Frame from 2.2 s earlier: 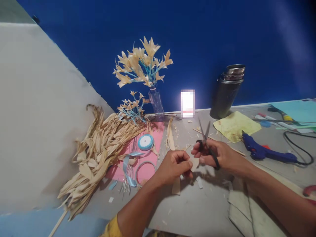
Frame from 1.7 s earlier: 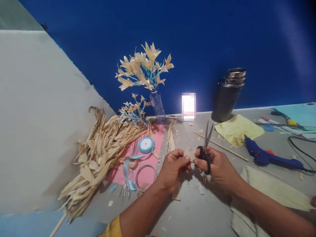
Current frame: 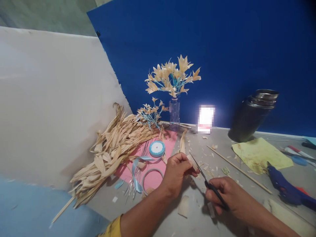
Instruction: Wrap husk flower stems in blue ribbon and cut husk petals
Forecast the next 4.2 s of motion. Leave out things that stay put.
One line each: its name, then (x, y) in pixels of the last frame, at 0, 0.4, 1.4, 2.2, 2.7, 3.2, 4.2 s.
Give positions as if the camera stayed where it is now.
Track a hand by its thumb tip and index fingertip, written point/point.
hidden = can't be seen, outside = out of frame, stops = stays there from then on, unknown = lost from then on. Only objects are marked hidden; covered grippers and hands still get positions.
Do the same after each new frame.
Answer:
black-handled scissors: (206, 182) (220, 168) (234, 163) (207, 178) (206, 178) (206, 177) (227, 163)
small corn husk petal piece: (193, 163) (197, 165) (213, 174) (197, 158) (196, 159) (197, 159) (203, 166)
left hand: (195, 163)/(191, 166) (201, 170)/(196, 170) (212, 176)/(207, 177) (201, 164)/(195, 165) (201, 165)/(196, 166) (200, 164)/(195, 166) (201, 169)/(197, 171)
right hand: (203, 193)/(218, 206) (206, 176)/(208, 175) (217, 167)/(220, 167) (198, 183)/(207, 198) (197, 186)/(207, 200) (199, 186)/(211, 203) (210, 173)/(212, 171)

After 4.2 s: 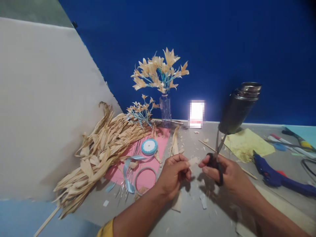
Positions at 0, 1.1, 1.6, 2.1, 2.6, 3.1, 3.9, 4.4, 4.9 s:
black-handled scissors: (216, 156) (199, 178) (200, 179) (201, 180) (201, 175) (216, 159) (198, 176) (199, 177) (199, 178)
small corn husk petal piece: (194, 161) (182, 159) (183, 159) (182, 159) (184, 157) (196, 165) (187, 159) (186, 161) (187, 164)
left hand: (192, 165)/(188, 166) (180, 155)/(177, 157) (181, 156)/(177, 158) (181, 155)/(177, 156) (184, 154)/(178, 158) (197, 166)/(191, 167) (191, 163)/(186, 164) (189, 163)/(184, 164) (190, 165)/(186, 166)
right hand: (200, 168)/(203, 165) (194, 192)/(209, 204) (195, 196)/(211, 204) (197, 195)/(214, 203) (195, 186)/(214, 197) (200, 172)/(202, 167) (192, 188)/(206, 199) (192, 187)/(208, 199) (192, 191)/(210, 204)

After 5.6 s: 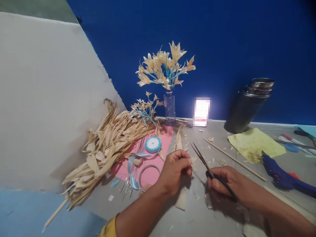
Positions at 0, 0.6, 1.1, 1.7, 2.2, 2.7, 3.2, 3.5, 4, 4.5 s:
black-handled scissors: (209, 171) (214, 184) (219, 159) (226, 159) (267, 137) (272, 134) (248, 141) (236, 144) (232, 152) (223, 155)
small corn husk petal piece: (193, 160) (191, 161) (201, 171) (206, 170) (216, 138) hidden hidden hidden hidden hidden
rectangular corn husk piece: (181, 200) (181, 200) (181, 200) (181, 200) (181, 200) (181, 200) (184, 199) (192, 174) (213, 161) (219, 193)
left hand: (192, 163)/(190, 162) (193, 171)/(191, 168) (203, 173)/(197, 173) (208, 169)/(200, 171) (217, 138)/(214, 141) unknown
right hand: (203, 184)/(217, 194) (219, 204)/(230, 209) (208, 175)/(210, 173) (210, 170)/(212, 168) (244, 138)/(245, 144) (251, 135)/(250, 140) (232, 144)/(236, 148) (222, 151)/(224, 156) (217, 164)/(217, 161) (216, 170)/(218, 168)

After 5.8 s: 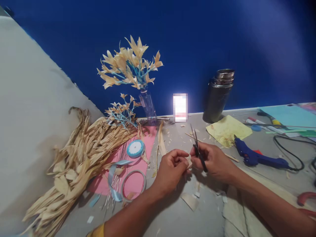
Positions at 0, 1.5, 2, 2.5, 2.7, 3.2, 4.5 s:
black-handled scissors: (197, 149) (203, 149) (200, 149) (194, 153) (186, 161) (185, 164) (185, 165)
rectangular corn husk piece: (190, 160) (185, 154) (183, 158) (181, 155) (175, 152) (171, 150) (172, 152)
left hand: (190, 160)/(188, 157) (188, 160)/(185, 162) (186, 162)/(182, 163) (182, 156)/(178, 158) (177, 152)/(172, 154) stops
right hand: (192, 160)/(192, 157) (188, 156)/(192, 155) (187, 161)/(190, 158) (182, 165)/(187, 165) (178, 172)/(187, 179) (177, 178)/(190, 184) (177, 177)/(194, 184)

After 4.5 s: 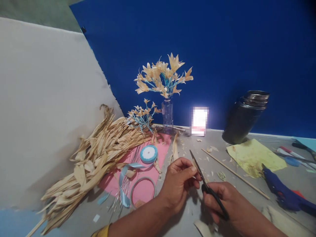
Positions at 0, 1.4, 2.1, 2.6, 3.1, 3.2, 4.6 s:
black-handled scissors: (205, 186) (220, 198) (219, 198) (218, 198) (225, 170) (226, 170) (226, 176)
rectangular corn husk piece: (195, 167) (195, 175) (194, 176) (193, 174) (205, 174) (208, 175) (203, 174)
left hand: (199, 169)/(192, 169) (196, 177)/(194, 158) (197, 178)/(194, 158) (196, 174)/(191, 156) (206, 174)/(196, 166) (209, 177)/(198, 169) (209, 179)/(202, 180)
right hand: (197, 197)/(215, 212) (225, 222)/(234, 233) (224, 226)/(238, 232) (223, 220)/(237, 229) (207, 178)/(209, 174) (208, 177)/(210, 174) (206, 179)/(210, 179)

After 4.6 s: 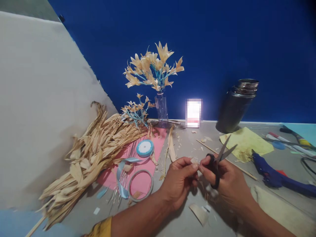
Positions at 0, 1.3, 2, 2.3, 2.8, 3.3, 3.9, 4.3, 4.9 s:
black-handled scissors: (217, 162) (200, 175) (213, 158) (219, 159) (210, 160) (204, 179) (208, 163) (219, 160) (223, 158)
rectangular corn husk piece: (195, 162) (185, 159) (195, 165) (199, 169) (195, 164) (189, 163) (192, 163) (199, 170) (204, 170)
left hand: (200, 166)/(194, 168) (189, 161)/(184, 162) (195, 170)/(191, 170) (198, 168)/(195, 171) (196, 164)/(191, 164) (190, 161)/(184, 162) (193, 161)/(189, 162) (198, 164)/(199, 171) (193, 162)/(195, 169)
right hand: (198, 167)/(202, 166) (193, 189)/(209, 200) (198, 172)/(200, 168) (202, 168)/(204, 165) (199, 171)/(204, 175) (203, 196)/(214, 203) (200, 179)/(206, 181) (201, 172)/(204, 168) (206, 173)/(209, 167)

